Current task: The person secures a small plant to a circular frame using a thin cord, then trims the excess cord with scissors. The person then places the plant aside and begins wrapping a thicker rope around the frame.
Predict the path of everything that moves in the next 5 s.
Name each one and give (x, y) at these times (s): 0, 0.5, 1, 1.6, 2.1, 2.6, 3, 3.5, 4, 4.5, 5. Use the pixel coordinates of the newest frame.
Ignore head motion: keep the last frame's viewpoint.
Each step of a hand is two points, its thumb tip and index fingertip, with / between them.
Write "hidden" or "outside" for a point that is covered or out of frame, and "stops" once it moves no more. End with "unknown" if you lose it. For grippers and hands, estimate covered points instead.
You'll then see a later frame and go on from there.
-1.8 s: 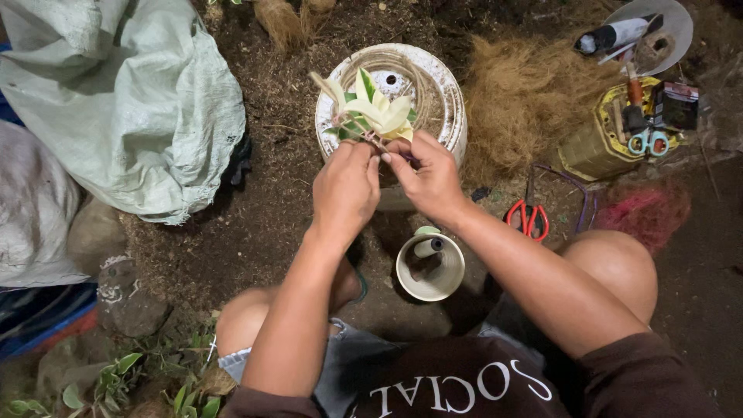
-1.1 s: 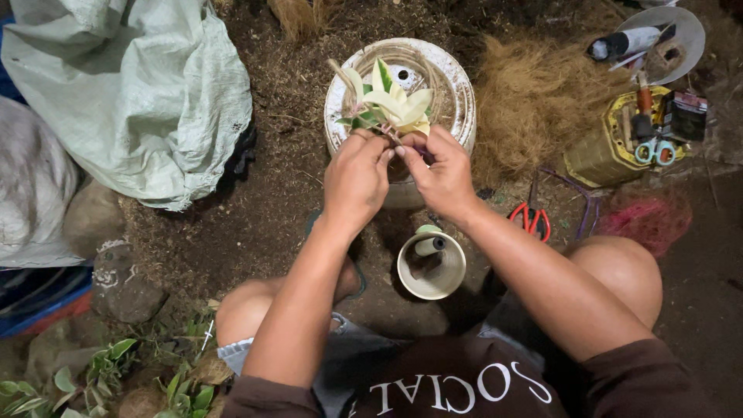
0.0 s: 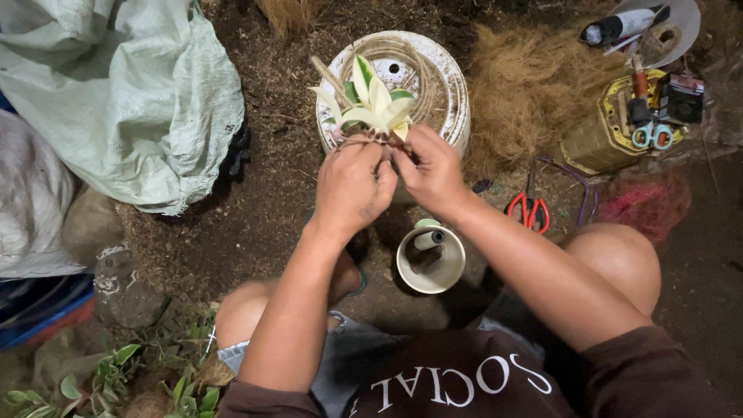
left hand: (386, 164)/(383, 159) (387, 157)/(384, 151) (381, 135)/(381, 138) (379, 138)/(369, 141) (381, 154)/(393, 134) (388, 154)/(394, 135) (389, 148)/(391, 137) (390, 145)/(392, 134) (390, 143)/(391, 133) (389, 145)/(391, 132) (397, 148)/(391, 138)
right hand: (396, 150)/(392, 137) (392, 153)/(391, 138) (396, 154)/(394, 142) (393, 162)/(395, 152) (399, 165)/(398, 155) (397, 162)/(398, 153) (401, 157)/(404, 150) (404, 141)/(414, 135) (402, 145)/(403, 135) (404, 145)/(403, 143) (409, 143)/(405, 144)

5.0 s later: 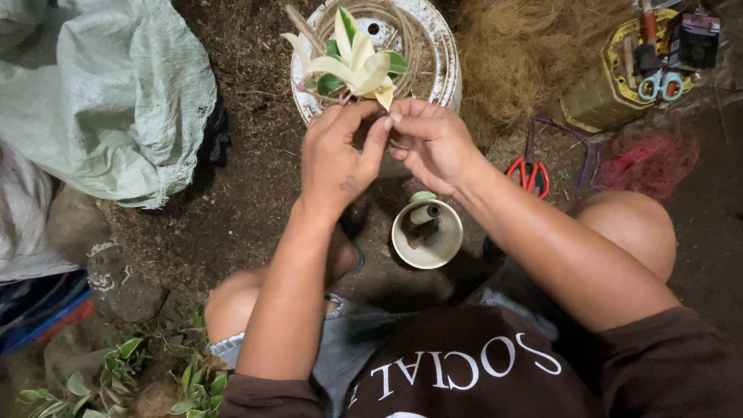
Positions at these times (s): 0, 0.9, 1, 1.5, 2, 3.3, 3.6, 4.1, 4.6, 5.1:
variegated plant on a twine-wrapped hoop: (354, 67) (342, 62) (343, 61) (344, 63) (345, 66) (339, 66) (340, 67) (339, 73) (337, 74) (333, 66)
left hand: (383, 121)/(375, 110) (361, 106)/(360, 106) (361, 106)/(360, 107) (359, 106)/(355, 102) (355, 107)/(352, 108) (359, 110)/(355, 108) (358, 129)/(352, 123) (357, 112)/(353, 110) (350, 111)/(344, 97) (351, 102)/(342, 97)
right hand: (398, 114)/(393, 116) (382, 119)/(379, 120) (377, 118)/(375, 117) (373, 117)/(370, 120) (371, 121)/(371, 124) (368, 119)/(364, 103) (374, 104)/(371, 96) (372, 101)/(371, 96) (374, 96)/(378, 96) (402, 70)/(400, 69)

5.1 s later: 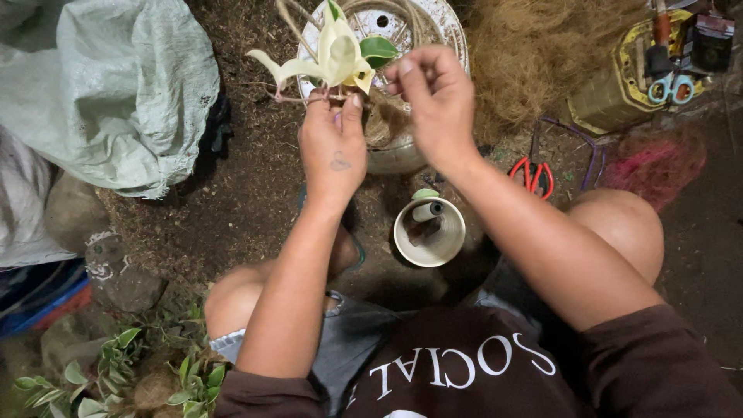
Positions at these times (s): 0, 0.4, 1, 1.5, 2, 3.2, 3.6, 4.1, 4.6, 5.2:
variegated plant on a twine-wrapped hoop: (336, 60) (337, 61) (342, 64) (345, 64) (342, 68) (353, 66) (362, 62) (358, 50) stops
short thin purple cord: hidden hidden hidden hidden hidden (375, 135) (388, 130) (384, 118) (380, 110) (381, 108)
left hand: (353, 97)/(344, 92) (354, 99)/(348, 91) (357, 100)/(351, 93) (363, 107)/(353, 95) (352, 108)/(346, 103) (369, 106)/(369, 99) (379, 102)/(379, 98) (375, 96)/(376, 96) (370, 95)/(374, 95) (368, 95)/(374, 96)
right hand: (406, 65)/(403, 64) (387, 99)/(387, 89) (374, 112)/(375, 102) (377, 102)/(381, 102) (378, 96)/(381, 94) (384, 113)/(385, 116) (389, 107)/(394, 116) (399, 88)/(396, 99) (399, 111)/(392, 99) (386, 119)/(400, 97)

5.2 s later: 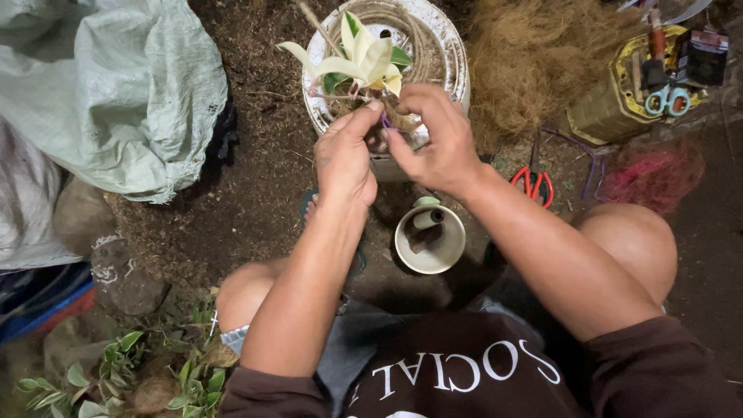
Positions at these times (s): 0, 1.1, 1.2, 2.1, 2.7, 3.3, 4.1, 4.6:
variegated plant on a twine-wrapped hoop: (362, 64) (357, 74) (357, 75) (357, 74) (366, 72) (365, 71) (359, 80) (344, 83)
left hand: (373, 107)/(378, 107) (373, 114)/(374, 113) (372, 113)/(374, 112) (372, 114)/(382, 111) (386, 127)/(381, 117) (384, 126)/(378, 118) (369, 127)/(359, 117) (363, 118)/(362, 117)
right hand: (390, 131)/(404, 109) (388, 119)/(400, 106) (389, 120)/(396, 110) (394, 114)/(393, 108) (394, 112)/(396, 114) (392, 117)/(390, 113) (410, 107)/(416, 91) (387, 140)/(396, 127)

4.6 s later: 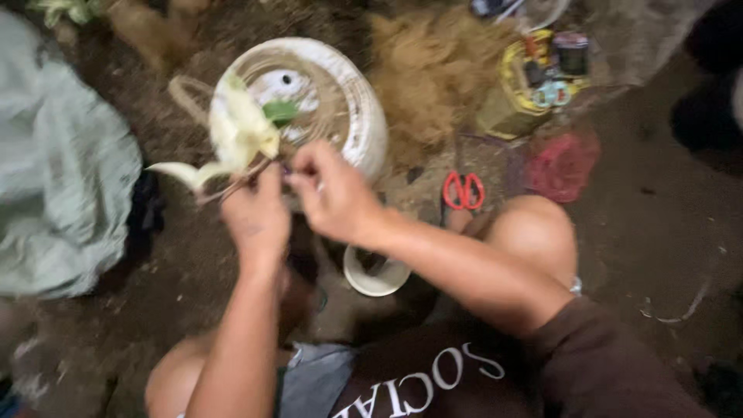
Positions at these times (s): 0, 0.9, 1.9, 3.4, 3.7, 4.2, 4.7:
variegated plant on a twine-wrapped hoop: (241, 135) (216, 132) (242, 123) (258, 123) stops
red-handled scissors: (462, 183) (460, 186) (479, 131) (376, 132) stops
short thin purple cord: (284, 170) (251, 161) (280, 149) (295, 151) stops
left hand: (271, 163)/(271, 162) (262, 168)/(264, 171) (302, 160)/(297, 164) (313, 163)/(311, 166) stops
right hand: (297, 180)/(302, 167) (465, 169)/(479, 173) (484, 147)/(479, 145) (393, 148)/(403, 137) (392, 148)/(400, 139) (386, 150)/(398, 143) (387, 152)/(401, 144)

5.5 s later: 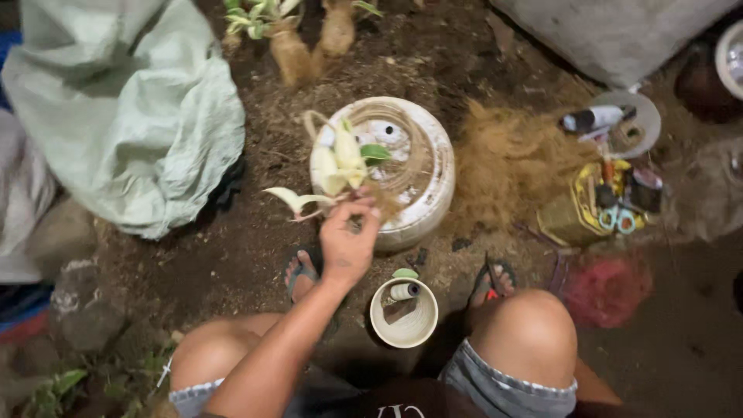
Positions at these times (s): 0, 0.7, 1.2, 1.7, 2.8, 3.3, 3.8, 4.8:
variegated plant on a twine-wrapped hoop: (342, 170) (359, 178) (346, 174) (353, 169) (362, 168) (360, 172) (357, 178) (375, 166)
left hand: (373, 213)/(370, 212) (390, 222)/(389, 218) (355, 206)/(356, 200) (358, 204)/(355, 198) (342, 184)/(332, 167) (332, 179)/(327, 170) (321, 179)/(325, 173) (354, 180)/(352, 173)
right hand: (504, 253)/(514, 254) (384, 220)/(383, 210) (389, 201)/(381, 195) (370, 205)/(370, 196) (367, 212)/(362, 212) (370, 216)/(370, 217) (376, 223)/(373, 222) (418, 196)/(418, 186)

